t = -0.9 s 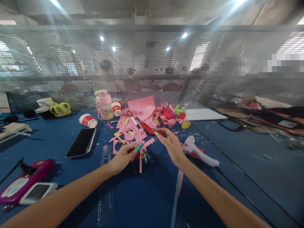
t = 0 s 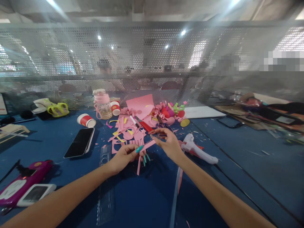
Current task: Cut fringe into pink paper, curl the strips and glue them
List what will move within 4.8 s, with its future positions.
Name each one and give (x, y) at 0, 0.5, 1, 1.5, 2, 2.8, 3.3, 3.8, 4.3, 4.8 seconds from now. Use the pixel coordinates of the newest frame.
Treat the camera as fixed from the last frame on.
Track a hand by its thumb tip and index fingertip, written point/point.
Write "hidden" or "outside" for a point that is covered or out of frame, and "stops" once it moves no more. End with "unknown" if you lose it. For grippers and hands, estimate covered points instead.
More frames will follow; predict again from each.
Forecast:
white hot glue gun with long glue stick: (191, 146) (188, 138) (188, 140) (187, 143) hidden hidden (181, 131) (175, 120) (175, 123) (169, 125)
narrow pink paper strip: (147, 146) (144, 141) (143, 142) (143, 141) (127, 129) (136, 137) (138, 137) (137, 137) (139, 138) (140, 138)
narrow pink paper strip: (139, 163) (138, 158) (137, 160) (135, 159) (126, 145) (131, 152) (131, 153) stops
wide tapered pink paper scrap: (175, 143) (175, 143) (170, 139) hidden hidden (172, 140) (169, 137) (161, 129) (161, 136) (158, 133)
left hand: (141, 149)/(142, 155) (140, 145)/(142, 151) (139, 146)/(140, 151) (137, 146)/(138, 151) (125, 134)/(126, 137) (133, 140)/(134, 144) (134, 141)/(135, 145) stops
right hand: (153, 137)/(154, 132) (183, 147)/(189, 140) (173, 143)/(174, 129) (163, 138)/(160, 128) (167, 130)/(167, 129) (180, 138)/(187, 130) (176, 138)/(186, 132) (172, 122)/(169, 127) (167, 123)/(165, 122) (157, 137)/(159, 128)

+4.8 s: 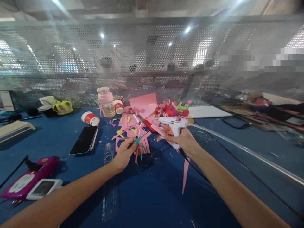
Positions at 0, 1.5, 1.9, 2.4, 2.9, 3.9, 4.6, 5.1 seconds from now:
white hot glue gun with long glue stick: (175, 125) (171, 133) (171, 133) (170, 135) (169, 136) (169, 136) (168, 136) (170, 132)
narrow pink paper strip: (144, 137) (148, 141) stops
narrow pink paper strip: (137, 154) (142, 148) stops
left hand: (140, 141)/(141, 146) (143, 145)/(145, 149) (144, 146)/(146, 150) (145, 147)/(146, 151) (144, 147)/(147, 152) (144, 147)/(146, 152) (145, 147)/(146, 152) (144, 145)/(145, 150)
right hand: (162, 136)/(164, 127) (164, 141)/(163, 142) (164, 140)/(162, 138) (164, 141)/(160, 142) (164, 140)/(162, 144) (163, 139)/(166, 146) (163, 140)/(166, 144) unknown

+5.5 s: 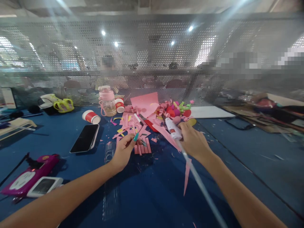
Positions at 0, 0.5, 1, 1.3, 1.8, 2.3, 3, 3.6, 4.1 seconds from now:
white hot glue gun with long glue stick: (173, 129) (182, 138) (186, 145) stops
narrow pink paper strip: (141, 131) (143, 133) (146, 135) (147, 134) (145, 132) (139, 130) (137, 133) stops
narrow pink paper strip: (138, 146) (141, 147) (146, 148) (146, 147) (148, 143) (146, 144) (145, 146) stops
left hand: (139, 138)/(141, 141) (140, 139)/(143, 143) (143, 141)/(145, 144) (143, 142)/(147, 142) (142, 139)/(144, 139) (134, 133)/(136, 140) (136, 135)/(136, 141) stops
right hand: (178, 136)/(178, 131) (184, 143)/(192, 139) (152, 148)/(150, 153) (143, 154)/(147, 146) (145, 147)/(149, 149) (146, 147)/(152, 148) (144, 153)/(150, 152) stops

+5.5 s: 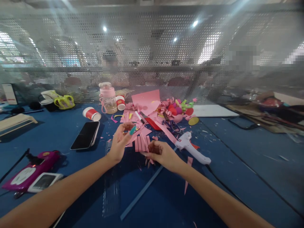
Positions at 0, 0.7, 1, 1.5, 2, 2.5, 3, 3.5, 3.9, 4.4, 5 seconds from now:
narrow pink paper strip: (133, 136) (130, 148) (130, 147) (130, 147) (131, 146) (132, 146) (132, 145) (137, 133) (138, 131) (142, 128) (141, 128)
narrow pink paper strip: (144, 144) (146, 152) (146, 152) (146, 152) (146, 151) (145, 152) (145, 152) (148, 143) (150, 140) (156, 134) (153, 135)
left hand: (133, 131)/(134, 125) (139, 139)/(140, 123) (140, 139)/(141, 124) (139, 137)/(139, 126) (139, 137)/(136, 128) (138, 138)/(136, 128) (139, 136)/(136, 127) (138, 133)/(137, 127) (129, 128)/(127, 124) (128, 128)/(125, 119) (137, 136)/(134, 125)
right hand: (143, 155)/(150, 153) (144, 160)/(150, 159) (144, 161)/(150, 158) (145, 162)/(151, 159) (145, 160)/(152, 157) (144, 163)/(150, 160) (144, 161)/(150, 159) (147, 153)/(152, 150) (149, 147)/(154, 146) (152, 140)/(156, 141) (150, 141)/(154, 142)

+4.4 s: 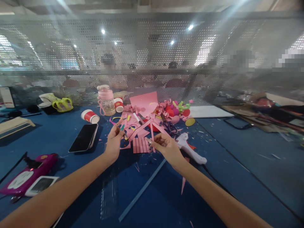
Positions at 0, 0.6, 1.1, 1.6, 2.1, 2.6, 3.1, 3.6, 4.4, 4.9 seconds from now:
narrow pink paper strip: (140, 129) (138, 130) (137, 128) (135, 131) (135, 133) (145, 128) (163, 141) (143, 130) (138, 125) (141, 126)
narrow pink paper strip: (152, 136) (150, 136) (146, 140) (143, 142) (141, 144) (140, 148) (142, 158) (141, 153) (141, 149) (141, 149)
left hand: (125, 130)/(123, 121) (134, 137)/(132, 126) (133, 135)/(133, 132) (140, 137)/(140, 132) (138, 141)/(138, 127) (141, 141)/(135, 127) (145, 148)/(140, 132) (139, 140)/(133, 129) (136, 133)/(134, 137) (135, 134)/(133, 134)
right hand: (149, 141)/(153, 142) (147, 142)/(151, 143) (144, 146)/(147, 147) (140, 150)/(144, 151) (139, 152)/(143, 152) (137, 154)/(141, 153) (149, 138)/(146, 135) (141, 147)/(142, 148) (138, 158)/(145, 156) (139, 158)/(146, 156)

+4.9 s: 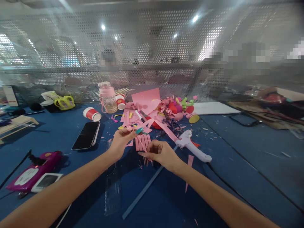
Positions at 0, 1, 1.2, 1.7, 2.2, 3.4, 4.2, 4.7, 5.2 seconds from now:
narrow pink paper strip: (144, 124) (144, 127) (145, 126) (146, 127) (147, 124) (145, 122) (138, 125) (149, 125) (149, 126)
left hand: (138, 131)/(136, 132) (138, 138)/(137, 120) (137, 138)/(137, 123) (137, 132)/(135, 128) (137, 133)/(135, 128) (137, 133)/(134, 129) (140, 137)/(131, 120) (141, 136)/(140, 127) (136, 131)/(139, 131)

